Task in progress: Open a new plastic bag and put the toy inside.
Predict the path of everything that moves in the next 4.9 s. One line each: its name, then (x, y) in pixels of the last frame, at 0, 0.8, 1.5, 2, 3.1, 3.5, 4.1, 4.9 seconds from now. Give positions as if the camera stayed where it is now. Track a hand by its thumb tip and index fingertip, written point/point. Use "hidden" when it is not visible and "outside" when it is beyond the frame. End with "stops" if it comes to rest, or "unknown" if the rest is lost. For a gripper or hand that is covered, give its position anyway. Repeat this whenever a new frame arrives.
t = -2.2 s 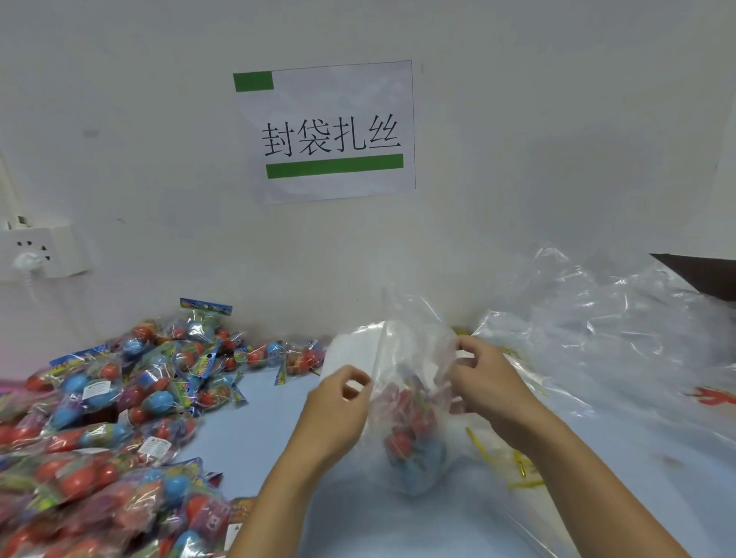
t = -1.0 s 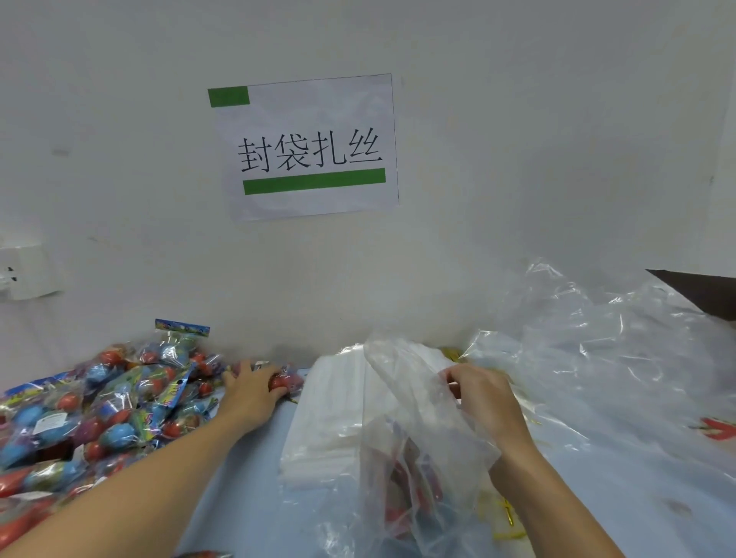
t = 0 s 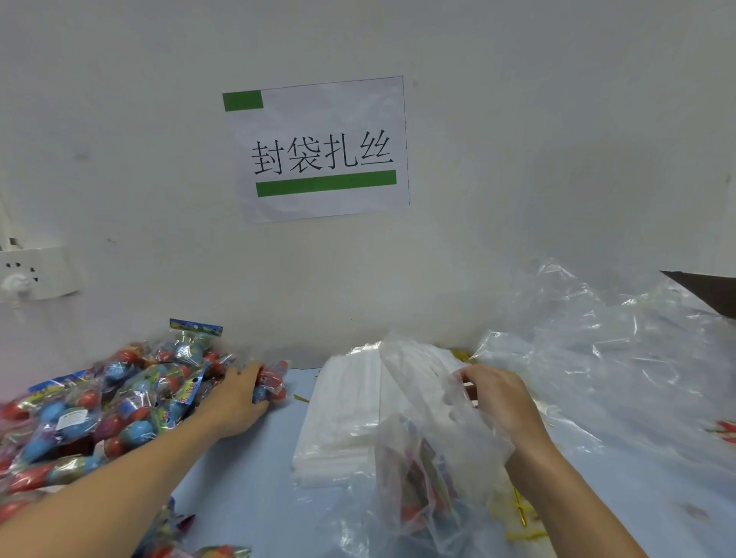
clear plastic bag with toys: (435, 454) (372, 549) stops
bunch of packaged toy eggs: (265, 382) (317, 369) (325, 356) (344, 326) (321, 365) (322, 371) (333, 362) (365, 352)
left hand: (278, 400)/(265, 374) (312, 362)/(321, 358) (351, 347)/(353, 327) (352, 304)/(331, 303) (329, 337)/(316, 323) (324, 338)/(328, 337) (350, 328)/(354, 318) (369, 342)/(364, 313)
right hand: (460, 384)/(446, 392) (482, 319)/(467, 300) (378, 362)/(361, 362) (400, 347)/(401, 351) (399, 358)/(432, 391) (400, 362)/(424, 381) (401, 339)/(412, 364) (416, 330)/(418, 343)

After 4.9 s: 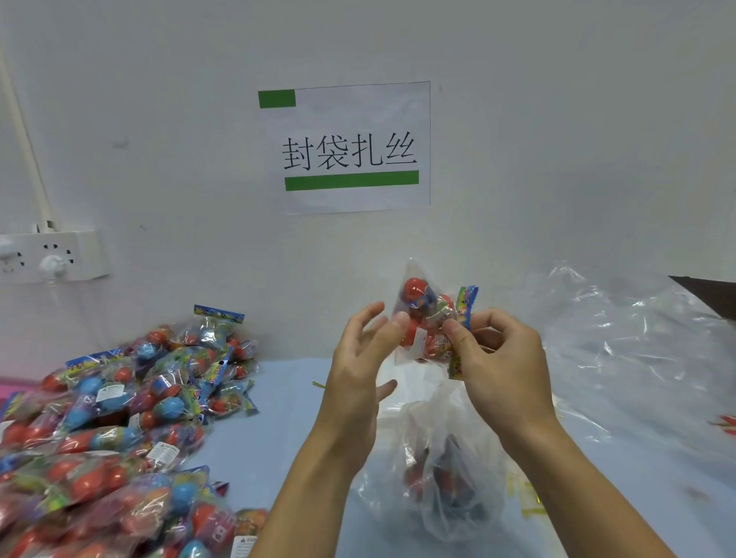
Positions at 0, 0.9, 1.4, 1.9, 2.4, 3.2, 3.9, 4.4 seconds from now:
clear plastic bag with toys: (443, 466) (443, 466) (443, 466) (443, 466) (443, 466) (442, 452) (424, 448) (421, 431)
bunch of packaged toy eggs: (428, 319) (396, 334) (404, 339) (410, 342) (399, 347) (503, 307) (443, 371) (464, 335)
left hand: (413, 320)/(397, 299) (351, 323)/(376, 301) (394, 308)/(391, 311) (379, 300)/(396, 327) (357, 304)/(383, 327) (451, 338)/(430, 357) (379, 328)/(379, 325) (381, 335)/(377, 311)
right hand: (445, 316)/(448, 328) (386, 340)/(395, 310) (392, 344)/(398, 325) (418, 306)/(422, 334) (396, 319)/(407, 344) (516, 265)/(508, 285) (420, 352)/(441, 355) (466, 290)/(465, 321)

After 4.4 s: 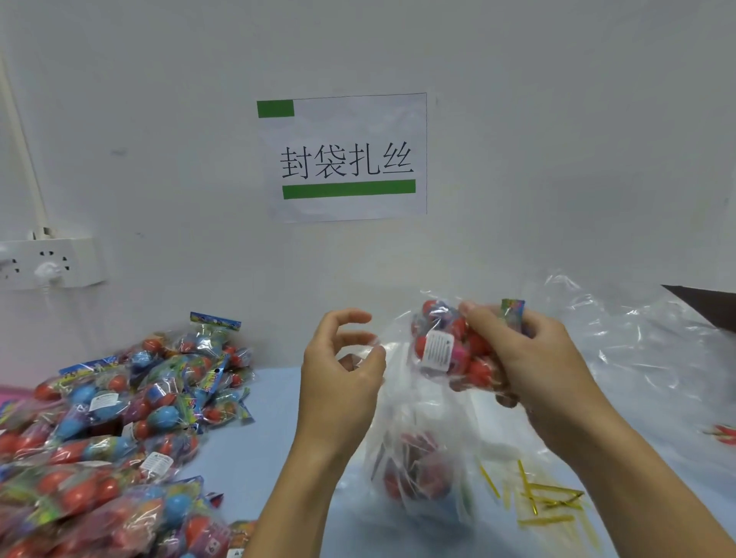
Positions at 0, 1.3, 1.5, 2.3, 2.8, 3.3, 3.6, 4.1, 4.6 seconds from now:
clear plastic bag with toys: (416, 443) (413, 461) (414, 472) (408, 436) (415, 437) (422, 468) (421, 468) (422, 475) (423, 475)
bunch of packaged toy eggs: (460, 345) (429, 401) (434, 424) (453, 370) (479, 366) (437, 367) (441, 375) (429, 394) (438, 395)
left hand: (378, 344)/(373, 320) (372, 337)/(386, 322) (367, 328)/(379, 311) (376, 329)/(329, 340) (375, 396)/(373, 345) (403, 401)/(419, 359) (391, 401)/(403, 346) (391, 391)/(424, 341) (387, 388)/(416, 324)
right hand: (462, 300)/(461, 331) (421, 361)/(426, 395) (420, 381)/(447, 405) (455, 331)/(452, 364) (466, 333)/(453, 356) (441, 335)/(432, 374) (459, 341)/(443, 372) (408, 364)/(426, 380) (408, 389)/(419, 383)

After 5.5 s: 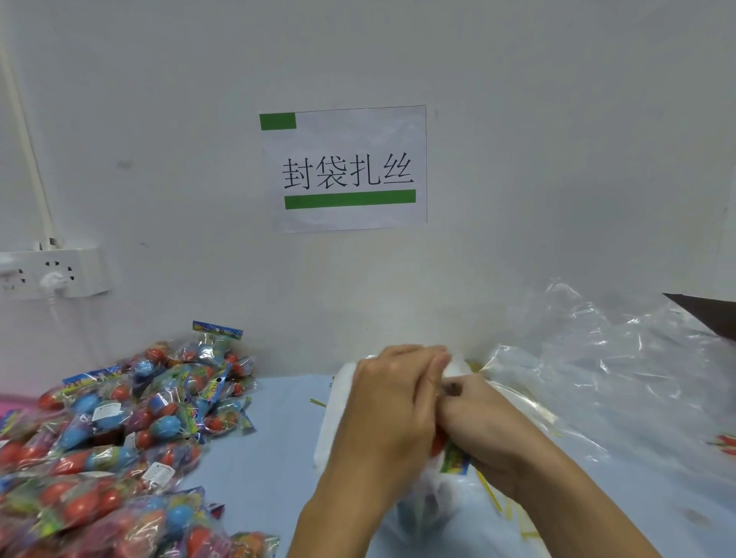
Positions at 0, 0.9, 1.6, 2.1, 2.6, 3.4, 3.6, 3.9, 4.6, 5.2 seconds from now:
clear plastic bag with toys: (425, 497) (423, 454) (411, 460) (422, 468) (418, 466) (420, 488) (443, 506) (428, 476) (412, 482) (403, 468)
bunch of packaged toy eggs: (446, 446) (460, 402) (481, 408) (482, 405) (490, 417) (471, 434) (476, 455) (469, 421) (429, 445) (420, 442)
left hand: (435, 354)/(451, 365) (385, 402)/(399, 413) (398, 399)/(405, 411) (411, 425)/(406, 432) (411, 397)/(396, 383) (437, 374)/(440, 382) (476, 374)/(479, 382) (454, 374)/(444, 374) (395, 340)/(400, 359) (355, 399)/(365, 415)
right hand: (414, 407)/(411, 424) (438, 369)/(461, 397) (464, 387)/(460, 414) (467, 374)/(473, 399) (472, 394)/(480, 420) (442, 417)/(441, 419) (433, 421)/(422, 418) (439, 398)/(446, 422) (418, 417)/(414, 432) (425, 438)/(431, 449)

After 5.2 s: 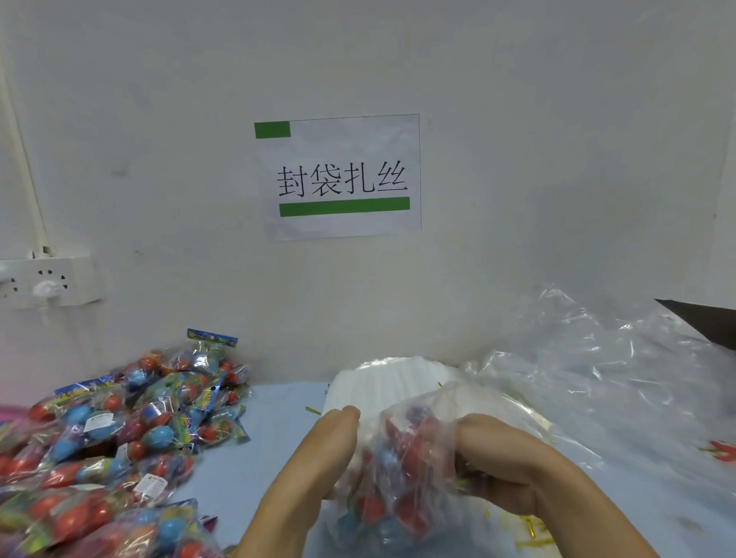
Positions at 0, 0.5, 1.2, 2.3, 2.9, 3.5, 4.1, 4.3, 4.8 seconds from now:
clear plastic bag with toys: (397, 477) (403, 473) (418, 463) (400, 454) (396, 465) (394, 465) (386, 471) (383, 459) (372, 459)
bunch of packaged toy eggs: (414, 451) (412, 444) (426, 451) (400, 437) (396, 445) (393, 448) (389, 453) (382, 453) (362, 460)
left hand: (349, 408)/(359, 424) (373, 417)/(368, 414) (421, 404)/(426, 407) (393, 371)/(409, 379) (394, 372)/(408, 384) (384, 364)/(403, 380) (375, 361)/(397, 366) (356, 356)/(373, 382) (327, 352)/(343, 385)
right hand: (419, 447)/(424, 458) (413, 425)/(421, 447) (408, 413)/(416, 422) (385, 425)/(381, 413) (390, 436)/(377, 416) (382, 407)/(364, 402) (376, 419)/(359, 432) (375, 407)/(374, 421) (365, 408)/(358, 446)

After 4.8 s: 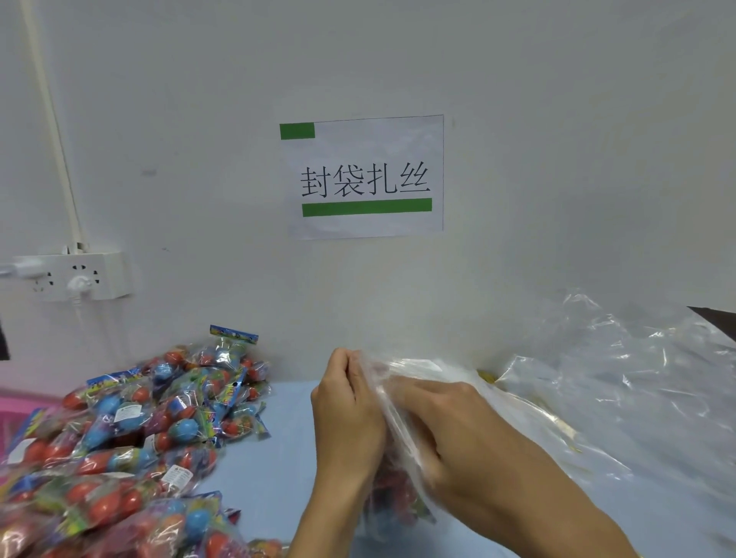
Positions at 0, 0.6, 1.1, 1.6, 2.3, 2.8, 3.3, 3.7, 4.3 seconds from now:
clear plastic bag with toys: (397, 460) (406, 465) (411, 476) (419, 486) (403, 475) (379, 457) (428, 432) (425, 431) (435, 448)
bunch of packaged toy eggs: (393, 460) (411, 454) (411, 482) (416, 504) (408, 474) (379, 462) (426, 424) (418, 427) (425, 442)
left hand: (352, 352)/(368, 385) (387, 359)/(397, 379) (410, 362)/(418, 389) (429, 373)/(425, 410) (367, 371)/(380, 390) (295, 392)/(320, 393) (338, 381)/(357, 394) (347, 369)/(367, 388) (365, 348)/(369, 342)
right hand: (395, 409)/(389, 446) (410, 417)/(398, 415) (405, 436)/(390, 439) (428, 427)/(409, 415) (415, 415)/(366, 399) (407, 526)/(416, 489) (470, 400)/(464, 423) (481, 412)/(473, 433) (523, 399)/(489, 362)

